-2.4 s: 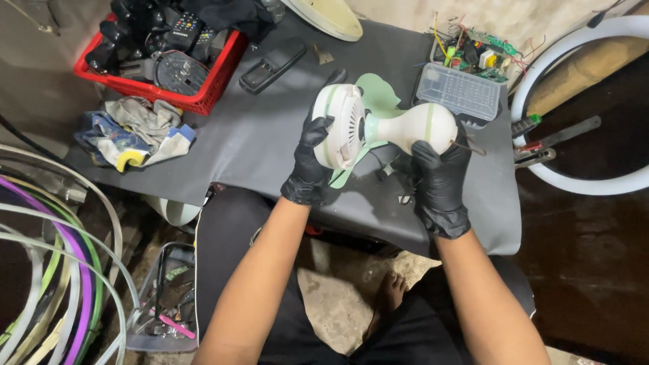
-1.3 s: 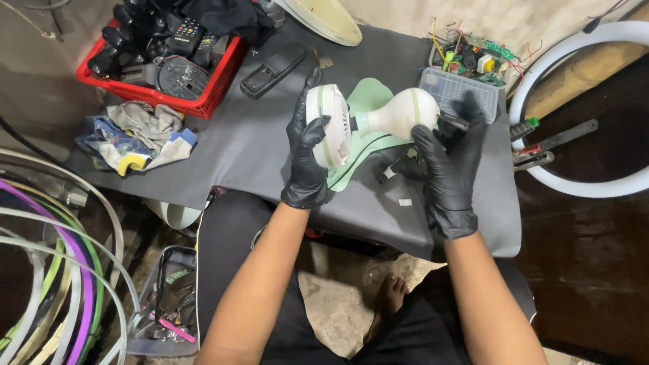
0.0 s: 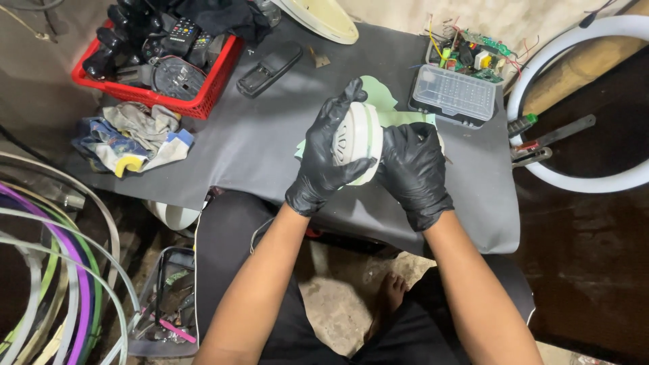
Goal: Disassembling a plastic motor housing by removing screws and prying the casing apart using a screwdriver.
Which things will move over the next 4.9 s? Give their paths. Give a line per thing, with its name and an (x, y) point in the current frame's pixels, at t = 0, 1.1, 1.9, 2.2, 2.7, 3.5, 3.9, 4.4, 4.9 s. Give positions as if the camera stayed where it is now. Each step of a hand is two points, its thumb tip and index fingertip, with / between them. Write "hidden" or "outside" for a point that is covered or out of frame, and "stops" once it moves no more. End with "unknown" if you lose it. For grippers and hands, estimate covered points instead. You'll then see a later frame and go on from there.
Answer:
white and green plastic fan motor housing: (373, 144) (371, 147) (371, 146) (371, 146) (372, 144) (365, 144) (366, 145) (361, 126) (332, 108)
left hand: (382, 165)/(361, 89) (379, 157)/(363, 93) (381, 145)/(360, 101) (378, 141)/(356, 101) (391, 158)/(376, 103) (350, 130)/(355, 87) (364, 135)/(363, 94) (363, 112)/(330, 78) (291, 90)/(277, 81)
right hand: (383, 151)/(388, 139) (343, 182)/(363, 105) (344, 193)/(362, 108) (345, 193)/(360, 106) (353, 167)/(361, 101) (333, 176)/(366, 103) (348, 171)/(366, 103) (356, 171)/(373, 103) (390, 169)/(385, 156)

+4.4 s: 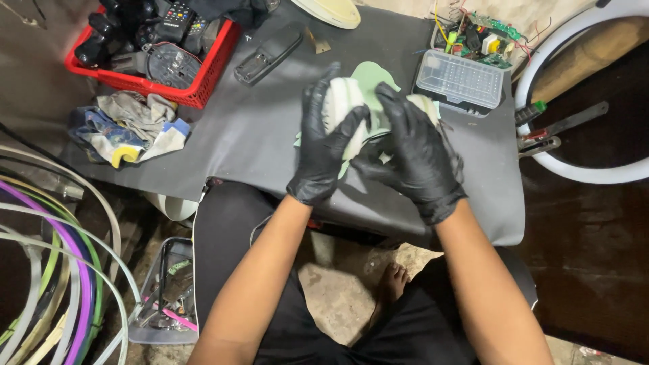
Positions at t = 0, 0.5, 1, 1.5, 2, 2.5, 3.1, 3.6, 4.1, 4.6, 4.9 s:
white and green plastic fan motor housing: (363, 118) (333, 99) (347, 103) (340, 94) (349, 98) (355, 107) (357, 108) (362, 108) (351, 104) (332, 97) (334, 95)
gray and black precision screwdriver: hidden hidden hidden (422, 138) (412, 135) (400, 144) (401, 140) (408, 140) (443, 129) (405, 137) (395, 143)
left hand: (365, 102)/(331, 67) (291, 81)/(277, 71) (308, 85)/(295, 71) (289, 85)/(285, 75) (284, 93)/(296, 81) (295, 94)/(300, 72) (309, 99)/(302, 67) (317, 98)/(306, 66) (313, 109)/(296, 65) (282, 91)/(276, 72) (285, 90)/(280, 72)
right hand: (358, 163)/(376, 94) (392, 162)/(387, 149) (391, 163)/(384, 156) (420, 133)/(445, 131) (428, 123)/(447, 123) (408, 137)/(429, 134) (417, 130)/(433, 129) (427, 123)/(438, 124) (479, 116)/(484, 114) (417, 125)/(431, 123) (389, 150)/(406, 150)

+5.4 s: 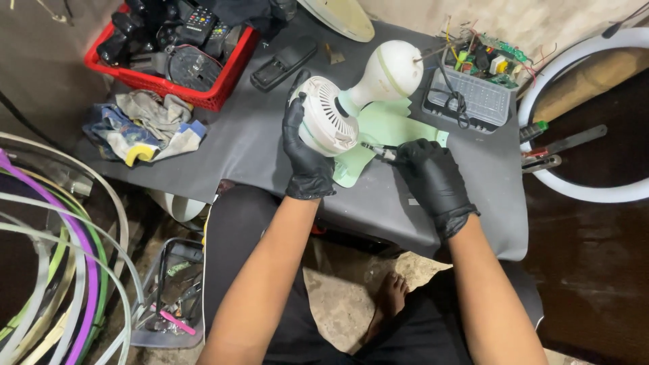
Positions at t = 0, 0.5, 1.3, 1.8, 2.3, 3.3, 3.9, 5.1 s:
white and green plastic fan motor housing: (354, 100) (362, 105) (384, 119) (379, 116) (375, 115) (401, 130) (431, 140) (427, 134)
left hand: (295, 97)/(298, 79) (314, 99)/(308, 78) (346, 115)/(329, 79) (345, 112)/(326, 75) (338, 109)/(322, 75) (361, 122)/(349, 82) (398, 139)/(387, 77) (421, 164)/(399, 87)
right hand: (400, 165)/(401, 158) (400, 169)/(400, 159) (371, 166)/(370, 161) (391, 154)/(390, 157) (411, 151)/(413, 154) (390, 153)/(391, 145) (399, 157)/(410, 136) (412, 155)/(414, 147)

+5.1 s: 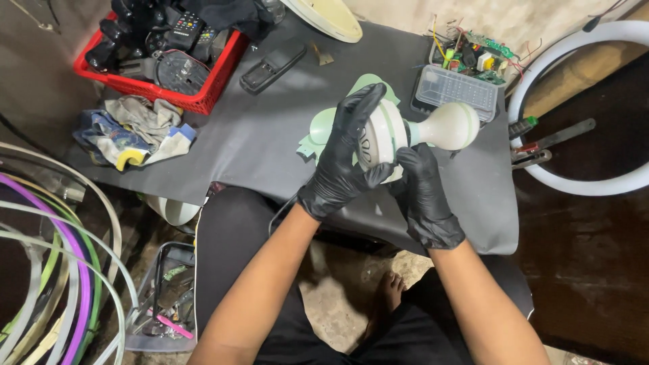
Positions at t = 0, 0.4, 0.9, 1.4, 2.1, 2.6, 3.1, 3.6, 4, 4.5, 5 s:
white and green plastic fan motor housing: (414, 133) (423, 135) (422, 138) (427, 140) (412, 144) (415, 139) (413, 139) (414, 143) (422, 145) (408, 145) (412, 147)
left hand: (407, 163)/(383, 87) (405, 175)/(381, 80) (403, 177)/(388, 93) (424, 211)/(366, 104) (410, 171)/(361, 115) (388, 145)/(351, 99) (380, 148)/(357, 103) (386, 150)/(359, 107) (379, 135)/(366, 92) (364, 114)/(367, 91) (374, 113)/(363, 83)
right hand: (400, 154)/(403, 146) (398, 154)/(406, 146) (393, 152)/(395, 155) (418, 143)/(416, 123) (397, 163)/(386, 133) (383, 156)/(393, 134) (374, 138)/(379, 125) (384, 157)/(388, 153) (379, 161)/(399, 135) (361, 163)/(388, 121) (362, 156)/(381, 179)

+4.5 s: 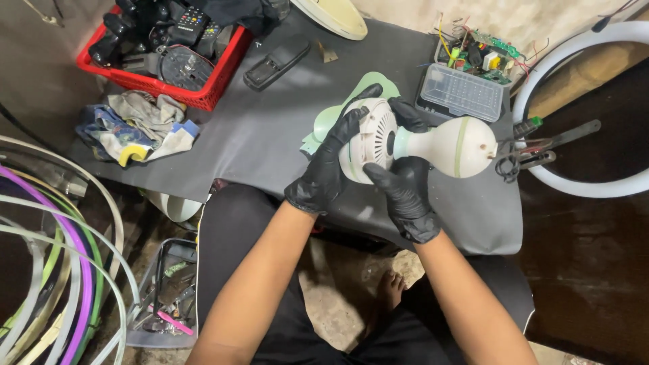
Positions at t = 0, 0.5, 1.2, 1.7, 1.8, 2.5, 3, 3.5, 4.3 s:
white and green plastic fan motor housing: (410, 144) (414, 146) (393, 139) (381, 134) (380, 135) (385, 143) stops
left hand: (366, 112)/(369, 89) (376, 111)/(365, 81) (331, 129)/(336, 112) (339, 138)/(334, 69) (337, 140)/(334, 69) (363, 149)/(353, 87) (374, 140)/(359, 89) (386, 147)/(368, 86) (360, 123)/(351, 78)
right hand: (362, 161)/(390, 119) (363, 154)/(383, 177) (376, 153)/(413, 131) (430, 155)/(459, 112) (428, 156)/(455, 111) (426, 144)/(444, 116) (441, 127)/(435, 119) (448, 128)/(435, 126) (426, 144)/(457, 110)

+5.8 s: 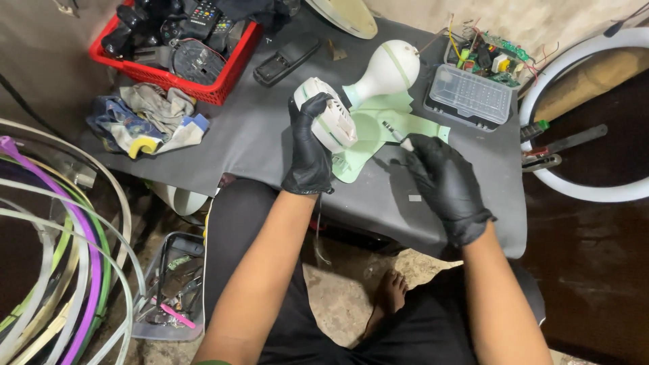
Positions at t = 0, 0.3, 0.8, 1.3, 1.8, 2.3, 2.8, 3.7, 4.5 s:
white and green plastic fan motor housing: (354, 95) (360, 95) (375, 103) (366, 100) (353, 96) (360, 103) (374, 111) (391, 119) (391, 119)
gray and black precision screwdriver: (412, 149) (417, 154) (396, 153) (402, 151) (444, 145) (414, 147) (407, 149) (432, 129) (421, 133)
left hand: (320, 98)/(305, 88) (334, 97)/(313, 83) (359, 107)/(329, 80) (349, 102)/(318, 82) (336, 94)/(302, 82) (355, 102)/(315, 80) (373, 115)/(331, 85) (392, 139)/(400, 128) (399, 157)/(407, 139)
right hand: (405, 156)/(410, 142) (421, 166)/(419, 149) (400, 159)/(399, 142) (405, 159)/(404, 147) (435, 154)/(437, 159) (411, 156)/(415, 149) (406, 158)/(415, 151) (413, 139)/(415, 141) (404, 147)/(405, 154)

